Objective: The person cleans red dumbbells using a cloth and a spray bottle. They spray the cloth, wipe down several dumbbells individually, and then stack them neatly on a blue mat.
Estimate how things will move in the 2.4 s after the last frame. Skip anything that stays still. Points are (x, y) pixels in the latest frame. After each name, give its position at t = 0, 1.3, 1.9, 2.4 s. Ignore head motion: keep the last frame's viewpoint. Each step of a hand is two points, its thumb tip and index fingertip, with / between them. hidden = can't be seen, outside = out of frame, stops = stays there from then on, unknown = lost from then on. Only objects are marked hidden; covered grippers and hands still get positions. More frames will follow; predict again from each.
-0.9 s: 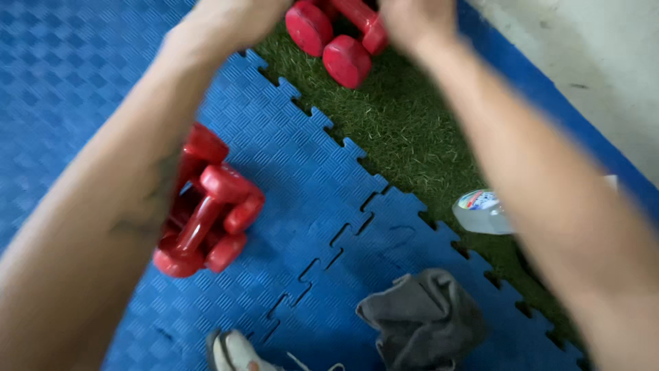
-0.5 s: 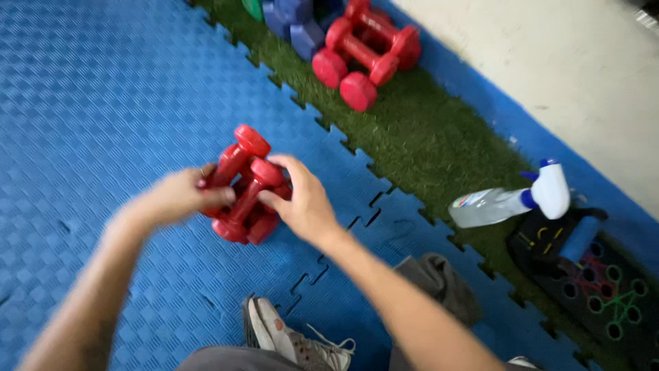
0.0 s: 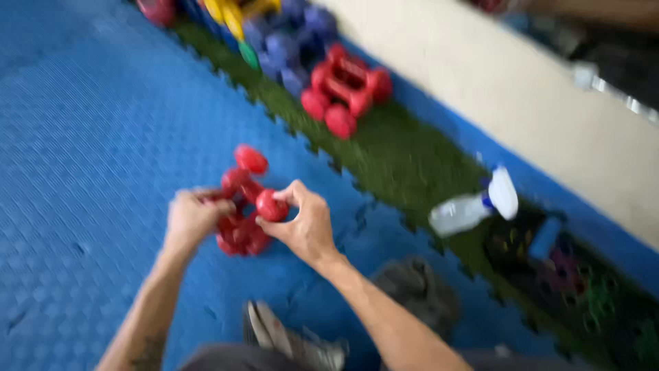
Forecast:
small red dumbbell: (233, 182) (409, 135) (381, 114) (382, 118)
small red dumbbell: (266, 210) (353, 205) (354, 203) (355, 199)
left hand: (231, 210)/(229, 202) (398, 176)/(404, 153) (380, 151)/(393, 127) (372, 234)/(348, 203)
right hand: (258, 226)/(278, 205) (373, 194)/(388, 186) (374, 193)/(390, 183) (370, 185)/(378, 186)

